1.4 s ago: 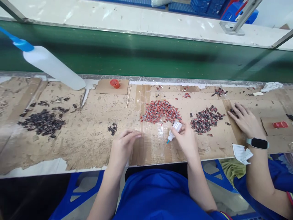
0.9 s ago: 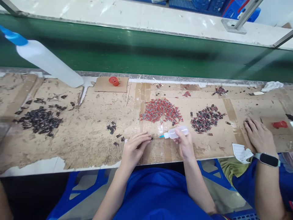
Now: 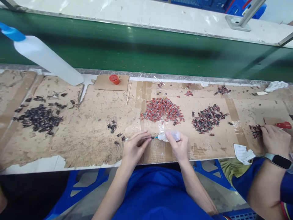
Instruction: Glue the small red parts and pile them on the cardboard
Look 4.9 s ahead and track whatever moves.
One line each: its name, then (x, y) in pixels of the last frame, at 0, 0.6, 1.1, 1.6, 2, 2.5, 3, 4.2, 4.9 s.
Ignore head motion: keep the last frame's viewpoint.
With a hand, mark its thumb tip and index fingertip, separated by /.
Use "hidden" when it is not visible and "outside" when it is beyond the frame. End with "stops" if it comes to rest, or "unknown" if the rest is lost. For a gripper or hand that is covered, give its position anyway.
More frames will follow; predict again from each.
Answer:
small glue bottle with blue nozzle: (169, 136) (168, 137) (180, 136) (184, 135) (184, 135) (184, 135) (184, 135) (181, 135) (178, 132)
small black plastic part: (152, 138) (152, 138) (152, 137) (150, 134) (153, 132) (155, 135) (159, 138) hidden hidden
small red part: hidden hidden hidden (161, 120) (156, 128) (157, 135) (161, 136) hidden hidden
left hand: (149, 138)/(151, 137) (149, 138)/(151, 137) (150, 138)/(152, 135) (147, 136)/(149, 135) (150, 135)/(152, 132) (154, 139)/(156, 136) (159, 140)/(161, 138) (139, 136)/(143, 136) (149, 135)/(152, 134)
right hand: (166, 133)/(165, 137) (165, 133)/(165, 139) (176, 132)/(183, 125) (162, 118)/(159, 121) (157, 128)/(156, 130) (156, 134)/(157, 136) (160, 137)/(162, 137) (180, 140)/(184, 133) (179, 129)/(175, 129)

